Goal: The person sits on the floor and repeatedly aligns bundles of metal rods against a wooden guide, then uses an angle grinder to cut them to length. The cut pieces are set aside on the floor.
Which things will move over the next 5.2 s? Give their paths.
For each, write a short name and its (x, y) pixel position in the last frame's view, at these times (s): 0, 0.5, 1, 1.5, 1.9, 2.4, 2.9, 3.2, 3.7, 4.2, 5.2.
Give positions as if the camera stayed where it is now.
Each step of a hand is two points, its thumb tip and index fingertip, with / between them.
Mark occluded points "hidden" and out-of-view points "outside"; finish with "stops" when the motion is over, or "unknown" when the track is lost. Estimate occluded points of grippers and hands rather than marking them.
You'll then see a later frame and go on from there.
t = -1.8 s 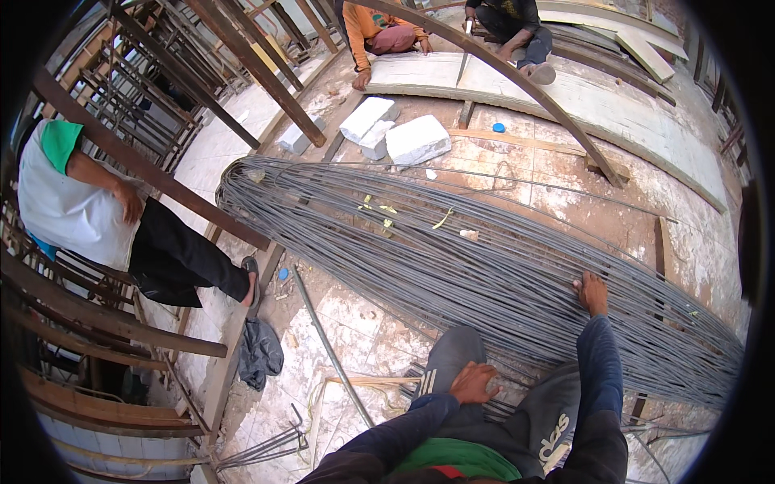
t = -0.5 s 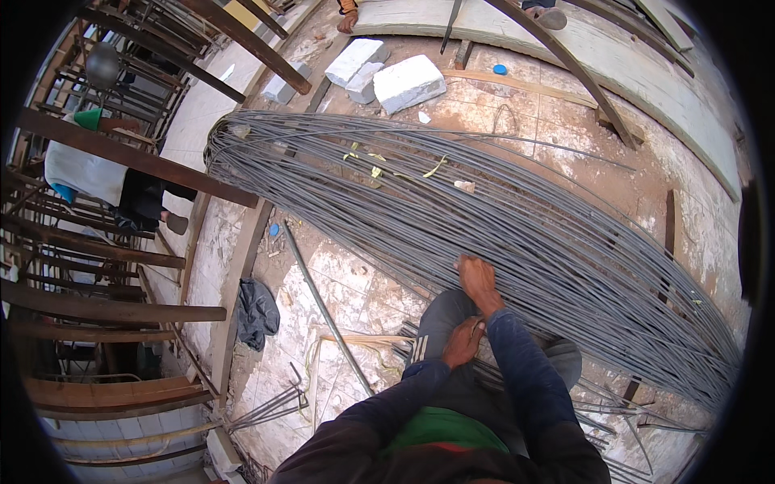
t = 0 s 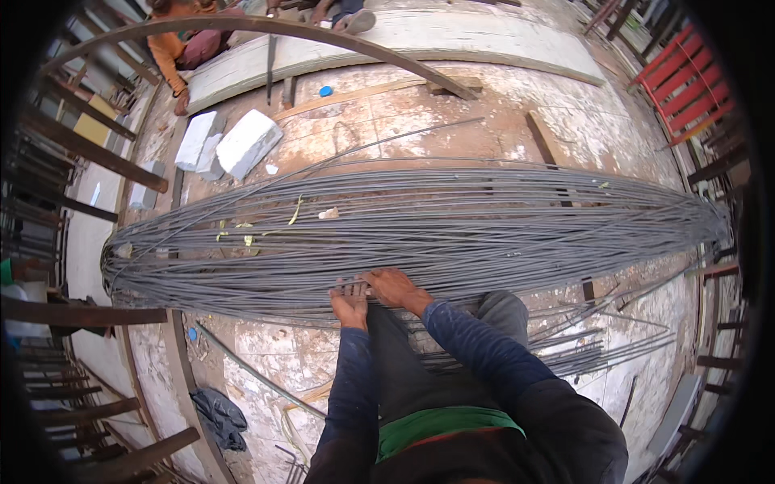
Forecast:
long steel rod: (369, 282) (457, 260) (364, 273) (317, 327) (383, 305) (458, 304) (377, 295) (310, 320) (409, 315) (476, 315) (423, 336)
left hand: (327, 288)/(340, 277) (308, 276)/(327, 275) (227, 274)/(236, 271) (167, 323)/(181, 308) (319, 317)/(335, 299) (311, 313)/(327, 311) (231, 305)/(243, 292) (242, 324)/(262, 304) (293, 310)/(307, 310) (273, 318)/(283, 319) (310, 337)/(318, 332)
right hand: (371, 291)/(366, 276) (543, 239)/(556, 232) (476, 263)/(504, 264) (379, 337)/(413, 333) (349, 328)/(349, 308) (568, 278)/(581, 263) (514, 281)/(541, 277) (338, 332)/(352, 326) (473, 333)/(482, 317) (563, 306)/(579, 305) (571, 308)/(582, 314)

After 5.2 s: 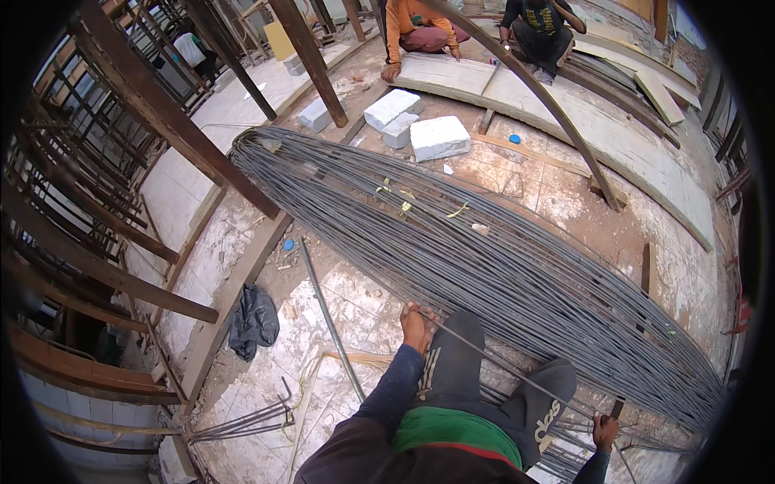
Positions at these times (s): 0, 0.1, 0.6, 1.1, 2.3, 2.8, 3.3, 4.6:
long steel rod: (490, 357) (489, 343) (439, 326) (492, 351) (433, 334) (422, 343) (447, 370) (493, 382)
left hand: (410, 300)/(419, 300) (394, 281)/(404, 282) (406, 302)/(421, 299) (408, 291)/(415, 291) (485, 363)/(476, 351) (455, 374)/(452, 368) (444, 372)/(444, 365) (492, 383)/(480, 371)
right hand: (598, 409)/(602, 422) (600, 398)/(603, 414) (449, 349)/(459, 336) (550, 394)/(560, 396) (515, 387)/(520, 379) (472, 421)/(481, 411) (452, 467)/(448, 468) (556, 459)/(560, 453)

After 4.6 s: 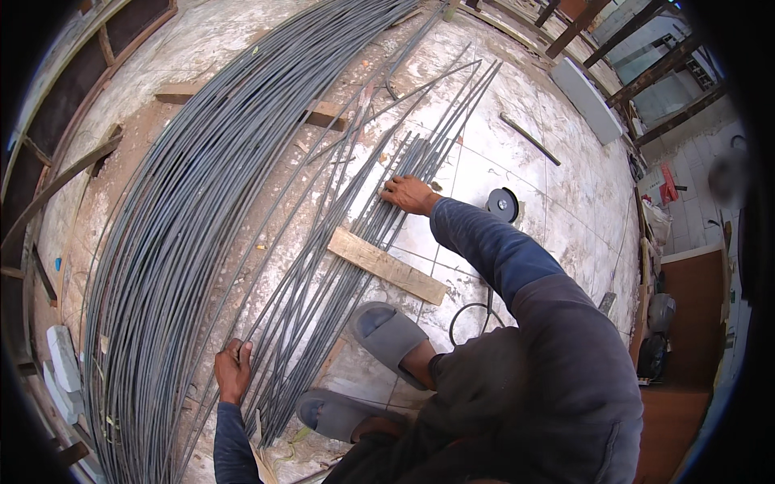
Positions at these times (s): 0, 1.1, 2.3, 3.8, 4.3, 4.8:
long steel rod: (252, 338) (242, 398) (264, 366) stops
left hand: (248, 342)/(239, 357) (227, 422)/(224, 432) (253, 385)/(253, 371) stops
right hand: (395, 199)/(387, 194) (378, 289)/(373, 283) (395, 219)/(396, 205) (388, 205)/(383, 212) (375, 204)/(373, 210) (399, 279)/(398, 245)

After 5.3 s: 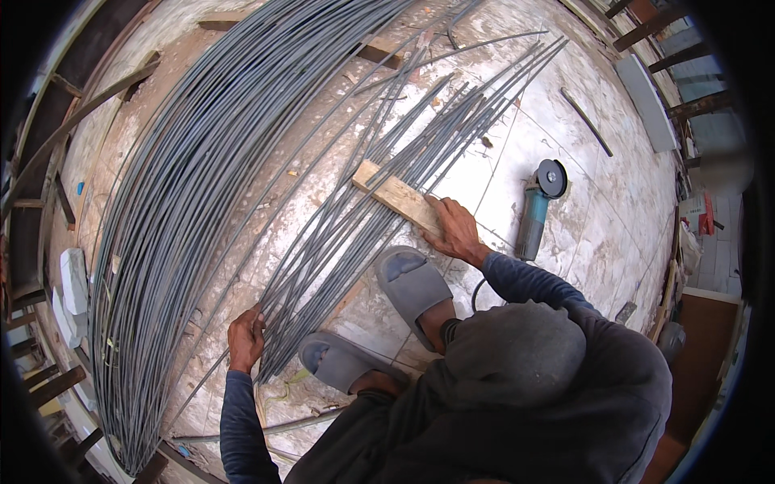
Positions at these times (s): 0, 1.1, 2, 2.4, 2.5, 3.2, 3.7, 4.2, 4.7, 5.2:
short wooden block: (404, 200) (393, 194) (383, 187) (379, 189) (378, 191) (385, 198) stops
left hand: (258, 316)/(259, 306) (262, 319)/(265, 305) (262, 312)/(263, 304) (261, 309)/(261, 303) (262, 310)/(261, 302) (264, 312)/(265, 305) (271, 307)/(274, 299) stops
right hand: (426, 233)/(430, 196) (409, 229)/(417, 194) (394, 209)/(405, 185) (398, 233)/(404, 191) (397, 233)/(402, 192) (409, 157)/(409, 163) (417, 150)/(417, 156) (417, 152)/(412, 163) (413, 153)/(424, 151) (417, 157)/(420, 154)

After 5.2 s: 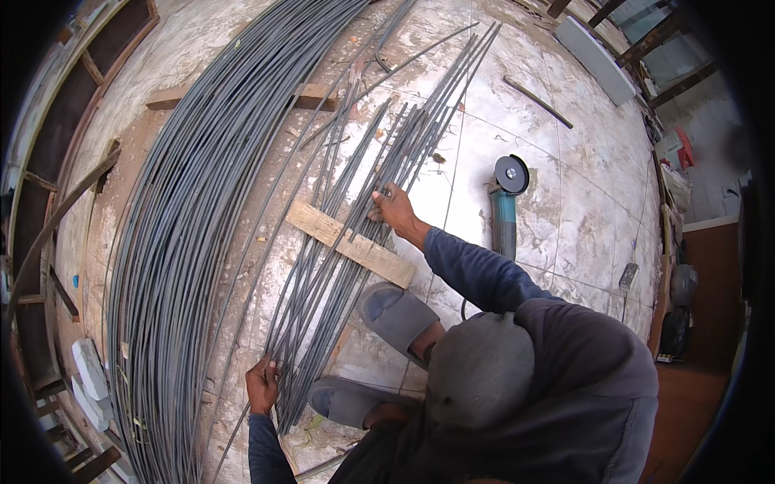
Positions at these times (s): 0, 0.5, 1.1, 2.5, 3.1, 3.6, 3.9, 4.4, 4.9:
teal angle grinder: (505, 209) (505, 209) (502, 208) (405, 256) (293, 280) (289, 313) (286, 298) (335, 249) (372, 237)
left hand: (270, 362)/(270, 354) (269, 361)/(269, 353) (269, 360)/(263, 350) (417, 362)/(411, 277) (371, 355)/(358, 315) (353, 376)/(348, 343) (358, 358)/(350, 326) (401, 296)/(382, 271) (416, 312)/(410, 281)
right hand: (373, 192)/(376, 187) (371, 186)/(380, 182) (490, 219)/(516, 212) (483, 229)/(380, 206) (323, 221)/(281, 258) (314, 257)/(283, 278) (309, 245)/(286, 276) (343, 219)/(344, 233) (409, 203)/(363, 234)

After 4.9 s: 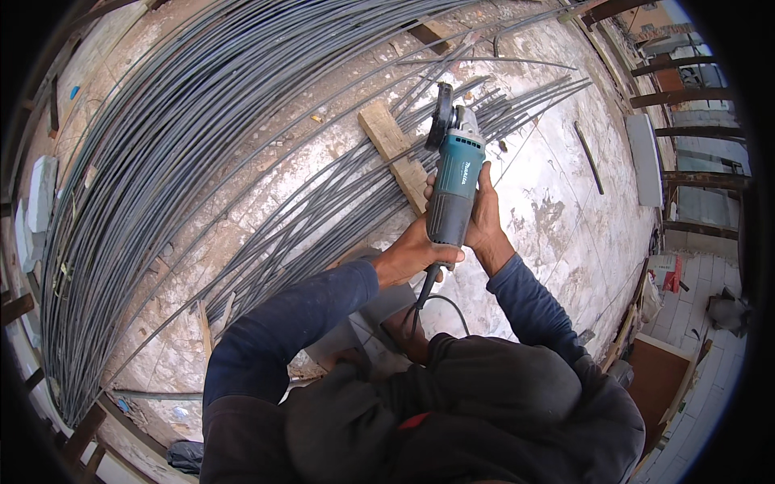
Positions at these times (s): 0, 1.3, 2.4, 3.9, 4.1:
long steel rod: (260, 246) (260, 246) (257, 254) (246, 253) (247, 250)
teal angle grinder: (457, 169) (455, 163) (464, 175) (469, 158) (471, 158)
left hand: (462, 256)/(458, 228) (448, 279)/(440, 240) (266, 249)/(261, 248) (273, 243)/(270, 247) (274, 242)/(271, 245)
right hand: (490, 162)/(436, 165) (444, 182)/(456, 151) (461, 194)/(464, 143) (479, 176)/(480, 132) (480, 172)/(484, 131)

